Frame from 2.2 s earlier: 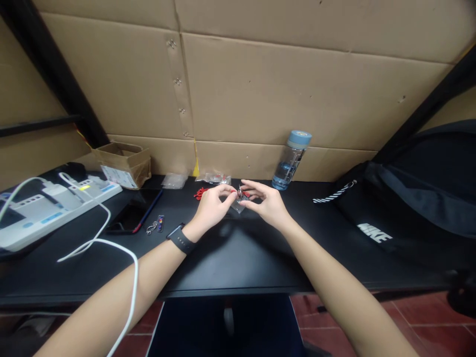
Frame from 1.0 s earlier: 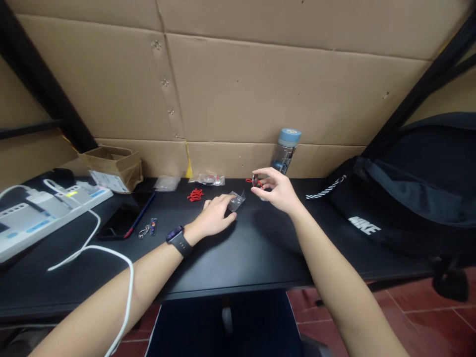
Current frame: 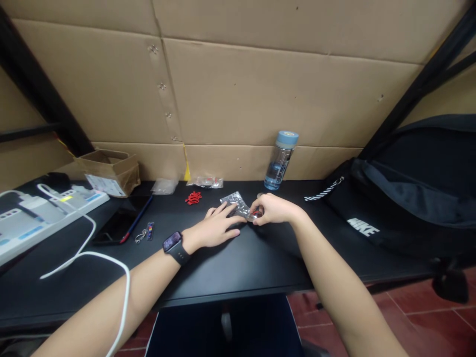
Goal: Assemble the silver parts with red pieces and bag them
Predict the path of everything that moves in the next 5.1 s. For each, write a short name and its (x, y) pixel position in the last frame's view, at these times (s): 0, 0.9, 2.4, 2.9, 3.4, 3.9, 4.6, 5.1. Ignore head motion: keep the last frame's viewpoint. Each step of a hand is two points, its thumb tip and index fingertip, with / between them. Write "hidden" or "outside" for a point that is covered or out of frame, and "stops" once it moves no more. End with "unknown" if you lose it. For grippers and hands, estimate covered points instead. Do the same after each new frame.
clear plastic bag: (237, 203) (236, 199) (228, 198) (226, 199) (226, 198) (231, 201) (241, 207) (239, 207)
pair of silver discs with red loops: (255, 213) (249, 208) (238, 207) (235, 201) (234, 202) (234, 201) (240, 206) (237, 203)
left hand: (239, 231)/(246, 221) (234, 229)/(238, 220) (235, 229)/(241, 217) (235, 233)/(243, 221) (235, 230)/(240, 213) (235, 232)/(243, 220) (232, 213)/(235, 205) (230, 207)/(231, 210)
right hand: (256, 223)/(251, 217) (249, 215)/(246, 211) (243, 211)/(240, 209) (238, 204)/(239, 199) (238, 206)/(235, 200) (238, 206)/(240, 201) (255, 204)/(248, 201) (244, 206)/(242, 204)

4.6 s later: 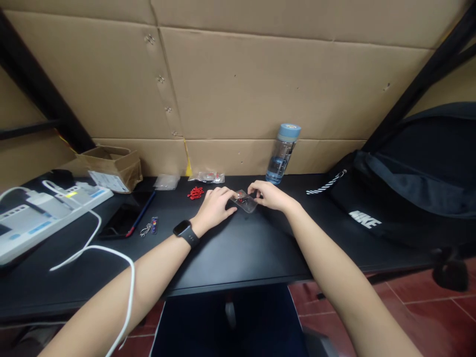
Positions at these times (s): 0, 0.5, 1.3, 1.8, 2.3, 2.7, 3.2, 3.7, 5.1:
clear plastic bag: (243, 201) (241, 200) (237, 199) (237, 202) (232, 201) (234, 197) (233, 199) (233, 187) (232, 177)
pair of silver discs with red loops: (242, 200) (239, 197) (236, 201) (237, 203) (232, 201) (234, 197) (233, 199) (235, 188) (232, 178)
left hand: (234, 207)/(237, 199) (232, 201)/(233, 204) (227, 201)/(230, 192) (227, 200)/(233, 200) (228, 207)/(231, 205) (229, 199)/(228, 201) (228, 201)/(228, 195) (202, 185)/(204, 186) (190, 202)/(193, 197)
right hand: (257, 198)/(249, 195) (246, 200)/(244, 198) (245, 201)/(249, 205) (247, 209)/(232, 200) (240, 207)/(235, 203) (238, 199)/(235, 198) (239, 200)/(236, 195) (241, 191)/(236, 187) (265, 196)/(259, 189)

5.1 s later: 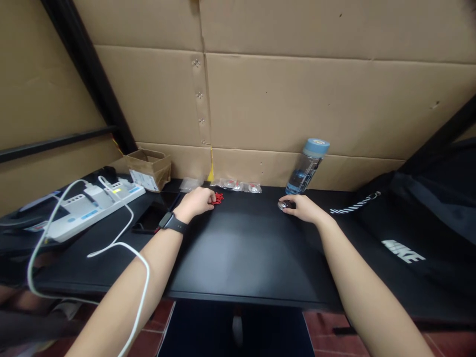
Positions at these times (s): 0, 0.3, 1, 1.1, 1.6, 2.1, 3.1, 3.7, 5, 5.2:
silver disc: (283, 204) (285, 204) (273, 200) (269, 200) (262, 202) (254, 206) (253, 207) (253, 207) (249, 207) (249, 211)
red loop piece: (214, 201) (218, 201) (216, 200) (220, 200) (244, 202) (251, 207) (250, 207) (251, 207) stops
left hand: (211, 207)/(214, 203) (214, 204)/(216, 204) (215, 201)/(214, 202) (215, 198)/(214, 200) (246, 205)/(245, 201) (250, 207)/(249, 208) (250, 206)/(249, 208) (251, 207)/(251, 208) (251, 217)/(251, 202) (253, 220)/(251, 207)
right hand: (286, 211)/(279, 203) (288, 210)/(282, 201) (274, 208)/(270, 193) (270, 209)/(267, 192) (262, 213)/(260, 195) (257, 217)/(254, 199) (254, 219)/(252, 198) (255, 213)/(256, 213) (257, 209)/(257, 211) (259, 209)/(259, 211)

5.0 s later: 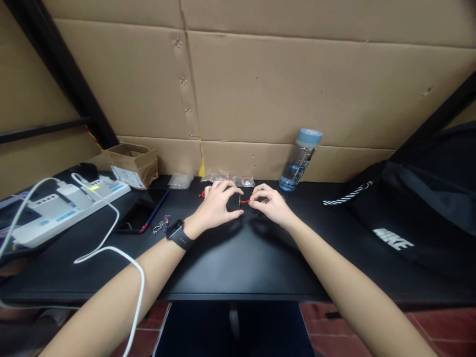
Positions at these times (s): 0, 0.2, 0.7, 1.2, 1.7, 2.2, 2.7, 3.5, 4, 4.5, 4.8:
silver disc: (239, 201) (240, 205) (244, 209) (251, 208) stops
silver disc: (281, 199) (281, 199) (281, 199) (279, 198) (278, 198) (278, 199) (277, 198) (247, 195) stops
red loop piece: hidden hidden hidden (206, 202) (206, 203) (221, 206) (223, 207) (244, 198) (241, 198) stops
left hand: (242, 212)/(243, 196) (245, 214)/(243, 201) (244, 216)/(244, 206) (196, 198)/(199, 195) (208, 208)/(209, 207) (226, 209)/(222, 206) (219, 204)/(217, 208) (242, 198)/(242, 198) stops
right hand: (249, 203)/(249, 205) (250, 203)/(251, 205) (249, 205)/(249, 207) (254, 203)/(255, 205) (279, 201)/(274, 191) (279, 205)/(274, 196) (281, 202)/(275, 192) (247, 209)/(245, 188) stops

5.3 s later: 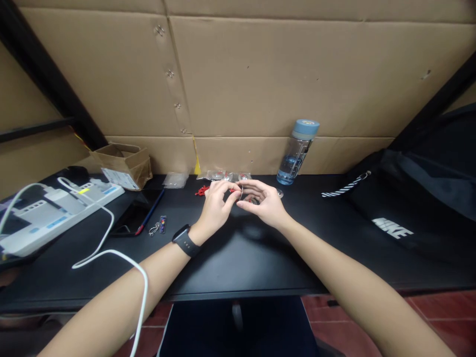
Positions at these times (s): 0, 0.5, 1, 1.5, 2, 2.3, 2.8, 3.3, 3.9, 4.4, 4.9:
silver disc: (249, 204) (249, 204) (249, 204) (249, 204) (249, 204) (249, 204) (249, 204) (249, 204) (249, 204) (251, 205) (253, 215)
silver disc: (241, 193) (242, 192) (242, 193) (241, 193) (241, 193) (240, 194) (241, 195) (242, 196) (250, 193) (263, 202) (267, 204)
red loop piece: (235, 191) (235, 192) (238, 193) (237, 192) (237, 193) (237, 194) (241, 193) (237, 197) (256, 191) (268, 200) (270, 201)
left hand: (239, 191)/(239, 193) (238, 193)/(239, 192) (239, 194)/(241, 194) (238, 194)/(239, 192) (237, 194)/(238, 193) (237, 196)/(239, 194) (240, 195)/(241, 194) (248, 202)/(247, 187) (239, 205)/(241, 200) (250, 209)/(256, 202) (250, 209)/(253, 210)
right hand: (239, 205)/(239, 184) (240, 205)/(240, 182) (241, 204)/(240, 183) (241, 205)/(239, 183) (240, 205)/(239, 183) (240, 205)/(239, 187) (244, 201)/(245, 197) (244, 199)/(246, 203) (258, 191)/(259, 194) (274, 198)/(272, 199) (274, 202)/(271, 200)

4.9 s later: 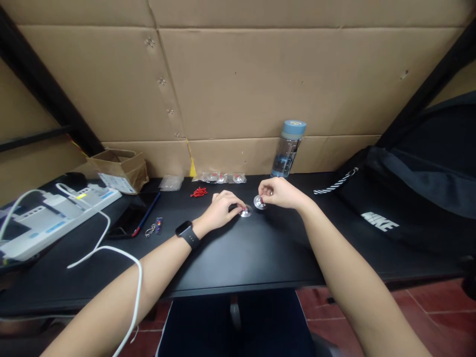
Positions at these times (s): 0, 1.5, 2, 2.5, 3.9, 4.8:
silver disc: (245, 213) (243, 212) (243, 212) (243, 212) (244, 213) (239, 192)
red loop piece: (245, 208) (244, 210) (244, 210) (244, 210) hidden (236, 192)
silver disc: (259, 202) (260, 206) (261, 206) (261, 206) (262, 205) (242, 191)
red loop piece: (262, 199) (262, 201) (263, 202) (263, 202) (264, 201) (245, 191)
clear plastic bag: hidden (173, 182) (173, 182) (167, 164) (233, 189) hidden
left hand: (242, 208)/(246, 209) (175, 188)/(171, 182) (171, 185)/(170, 186) (169, 167)/(171, 171) (242, 208)/(240, 213) (233, 192)/(235, 194)
right hand: (265, 200)/(262, 198) (266, 202)/(262, 202) (266, 202)/(262, 202) (266, 203)/(262, 203) (267, 205)/(268, 206) (245, 191)/(247, 193)

